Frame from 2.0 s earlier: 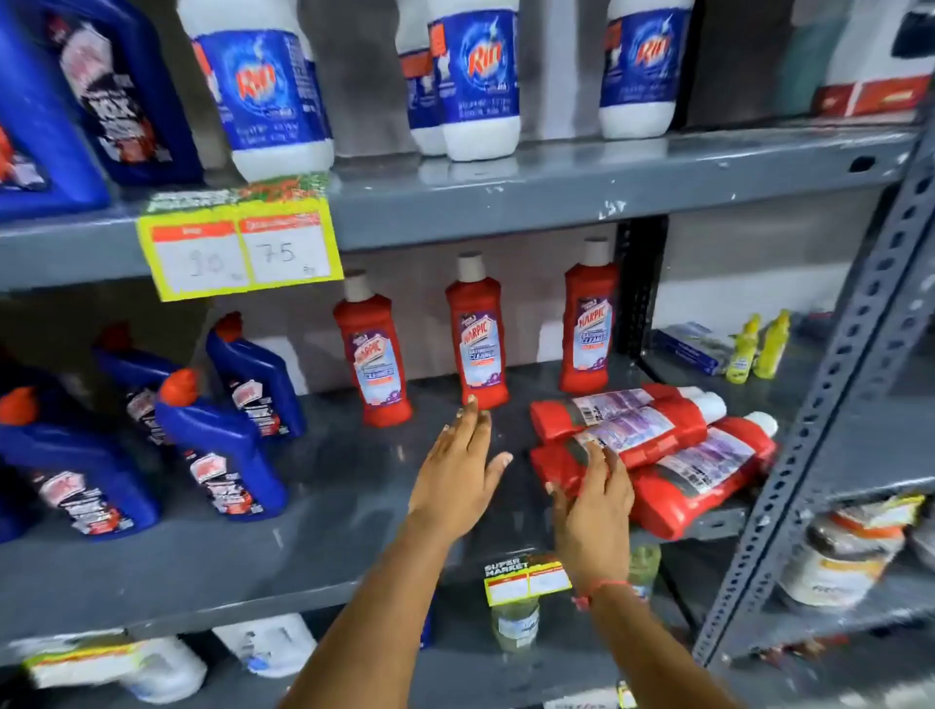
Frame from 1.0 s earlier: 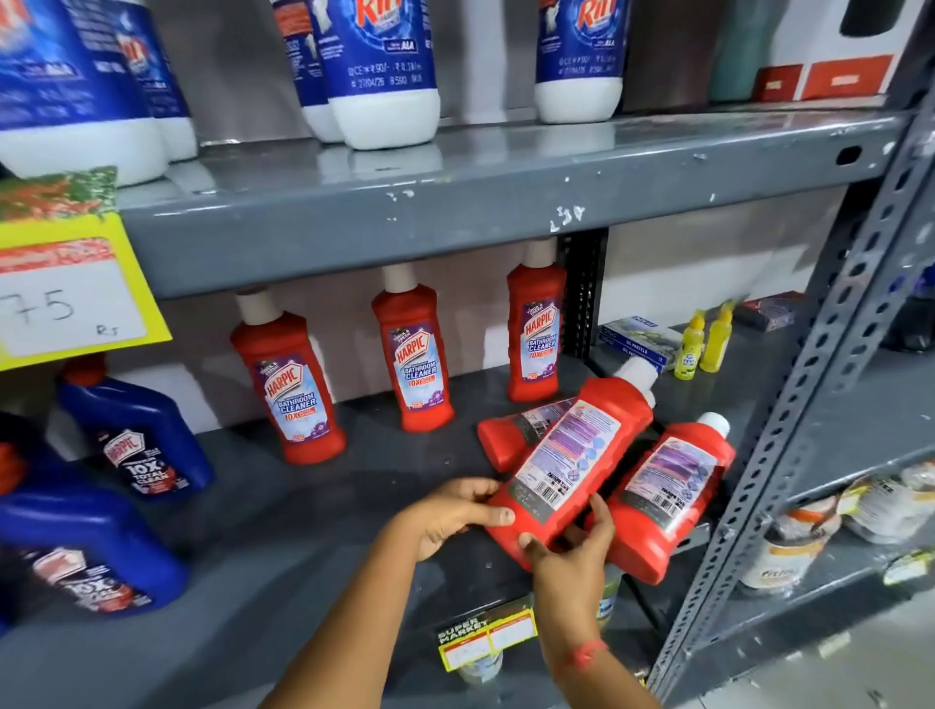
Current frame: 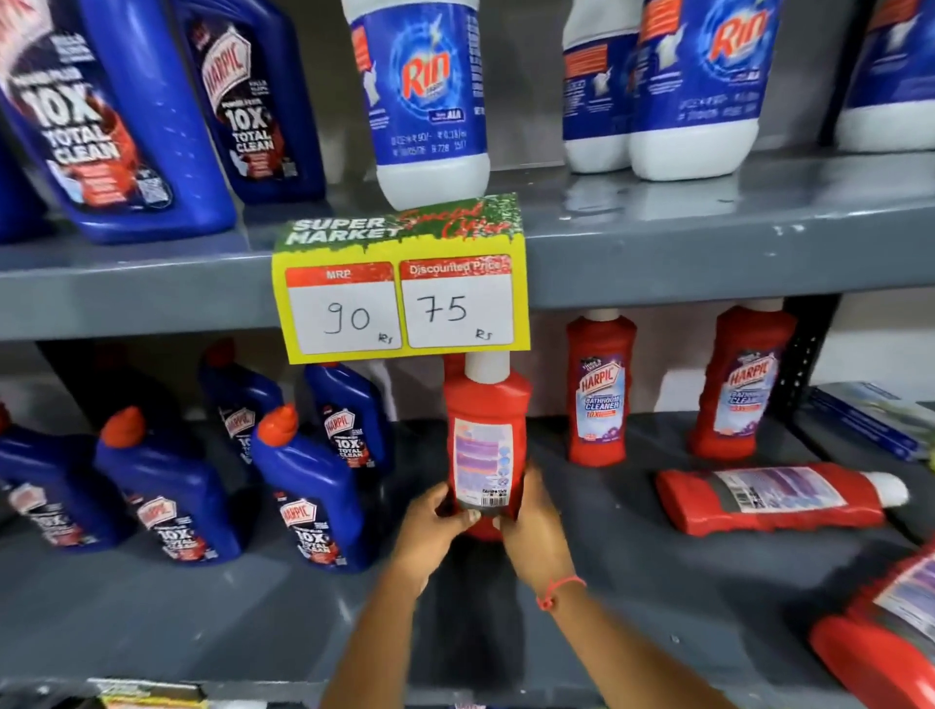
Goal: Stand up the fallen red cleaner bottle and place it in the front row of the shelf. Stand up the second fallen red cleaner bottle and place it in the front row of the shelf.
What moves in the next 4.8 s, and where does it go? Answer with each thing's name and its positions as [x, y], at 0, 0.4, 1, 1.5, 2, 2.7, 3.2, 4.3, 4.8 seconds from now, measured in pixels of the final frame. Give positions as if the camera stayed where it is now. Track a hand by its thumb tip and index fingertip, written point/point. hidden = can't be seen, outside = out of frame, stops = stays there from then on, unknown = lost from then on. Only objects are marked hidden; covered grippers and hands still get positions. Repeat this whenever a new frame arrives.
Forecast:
red Harpic cleaner bottle: [777, 496] [777, 496] [777, 496] [777, 496] [777, 496] [810, 513] [669, 458] [632, 437] [636, 440]
left hand: [478, 516]/[477, 481] [477, 516]/[479, 486] [483, 514]/[474, 480] [473, 517]/[460, 512] [649, 495]/[647, 490] [710, 522]/[699, 520] [647, 562]/[649, 529] [596, 518]/[603, 511] [615, 523]/[602, 487]
right hand: [498, 522]/[502, 462] [505, 529]/[515, 500] [475, 531]/[488, 491] [517, 530]/[505, 499] [703, 530]/[708, 533] [721, 534]/[720, 544] [668, 563]/[668, 530] [606, 552]/[611, 499] [616, 546]/[622, 500]

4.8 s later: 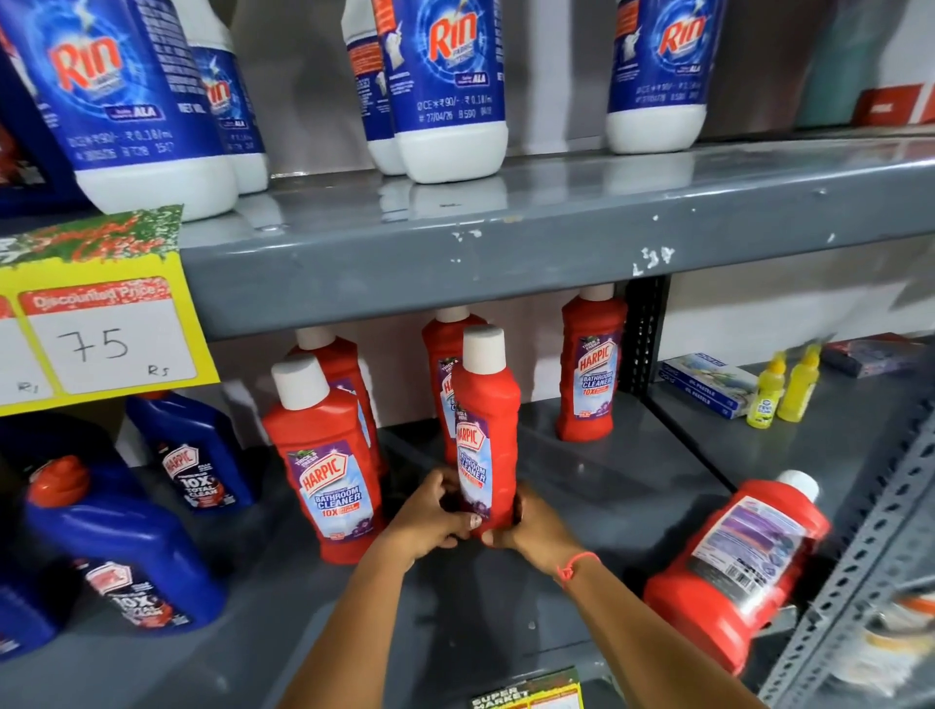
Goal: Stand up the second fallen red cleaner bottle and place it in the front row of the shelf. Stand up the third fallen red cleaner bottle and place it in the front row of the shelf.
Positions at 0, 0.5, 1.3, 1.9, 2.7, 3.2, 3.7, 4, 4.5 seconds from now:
red Harpic cleaner bottle: [738, 563] [738, 563] [721, 548] [684, 490] [595, 421] [598, 418] [587, 414] [590, 416] [627, 446]
left hand: [479, 520]/[467, 485] [467, 515]/[450, 487] [705, 584]/[703, 578] [663, 569]/[671, 550] [598, 494]/[597, 466] [586, 486]/[601, 463] [593, 491]/[585, 477] [593, 498]/[585, 489] [621, 538]/[613, 526]
right hand: [480, 542]/[489, 494] [494, 523]/[499, 493] [712, 608]/[745, 591] [671, 598]/[695, 574] [631, 496]/[639, 478] [602, 505]/[611, 462] [624, 491]/[619, 464] [625, 490]/[621, 465] [653, 531]/[646, 499]

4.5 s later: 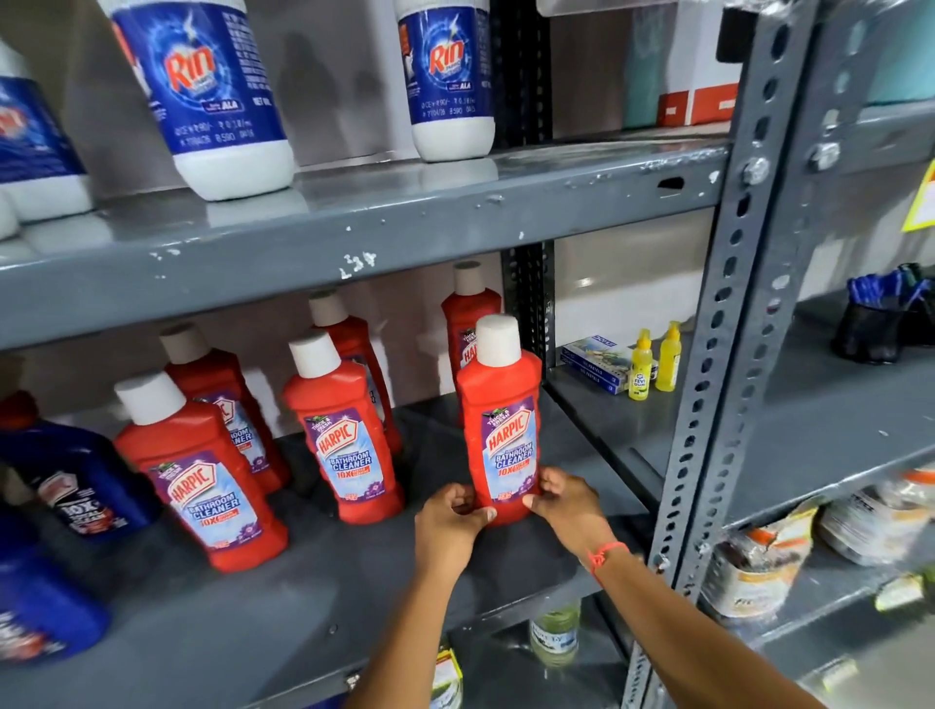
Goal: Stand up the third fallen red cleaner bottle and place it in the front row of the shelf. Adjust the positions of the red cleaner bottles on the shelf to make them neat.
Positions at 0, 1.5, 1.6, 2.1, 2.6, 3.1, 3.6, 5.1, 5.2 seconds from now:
red Harpic cleaner bottle: [202, 482] [202, 482] [202, 482] [202, 482] [196, 479] [195, 498] [180, 525] stops
red Harpic cleaner bottle: [345, 436] [354, 450] [355, 460] [356, 471] [365, 467] [365, 467] [365, 467] [350, 469] [353, 468]
left hand: [493, 513]/[483, 503] [353, 526]/[349, 514] [354, 536]/[349, 523] [332, 556]/[323, 533] [208, 564]/[192, 536] [216, 573]/[211, 561] [199, 608]/[195, 588] [349, 548]/[345, 532] [351, 547]/[345, 533]
right hand: [527, 504]/[523, 476] [383, 528]/[387, 502] [385, 538]/[390, 514] [405, 555]/[401, 545] [240, 556]/[253, 527] [246, 570]/[258, 550] [232, 595]/[251, 567] [390, 549]/[392, 520] [393, 545]/[395, 520]

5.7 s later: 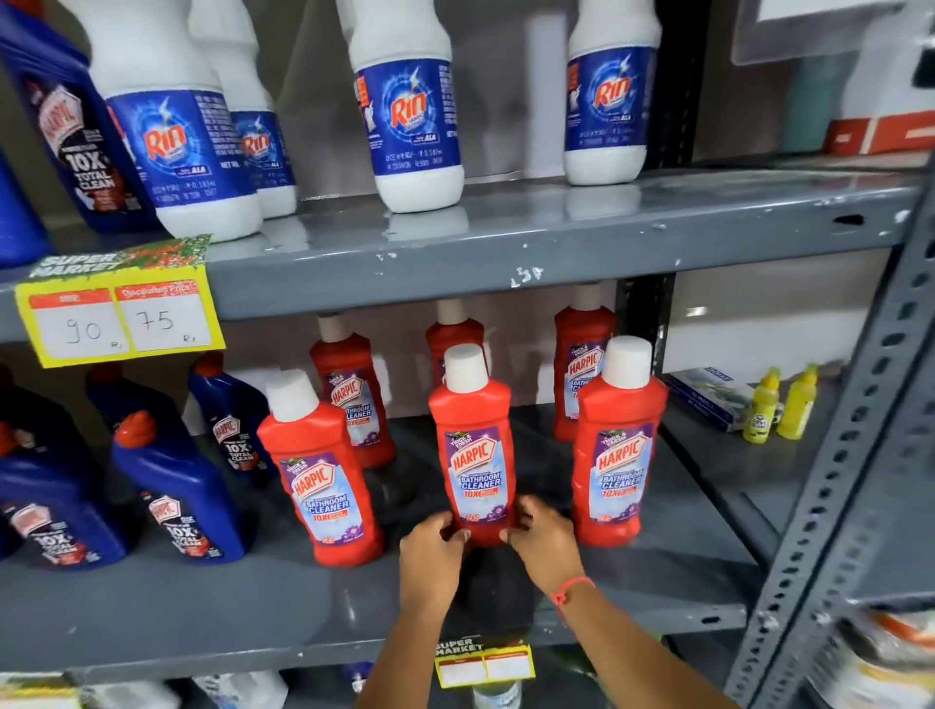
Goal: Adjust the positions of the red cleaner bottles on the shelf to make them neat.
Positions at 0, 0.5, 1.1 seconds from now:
red Harpic cleaner bottle: [617, 452] [615, 451] [637, 445]
left hand: [465, 527]/[456, 513] [588, 545]/[579, 520] [616, 520]/[605, 513]
right hand: [502, 536]/[504, 509] [620, 546]/[642, 507] [642, 533]/[644, 503]

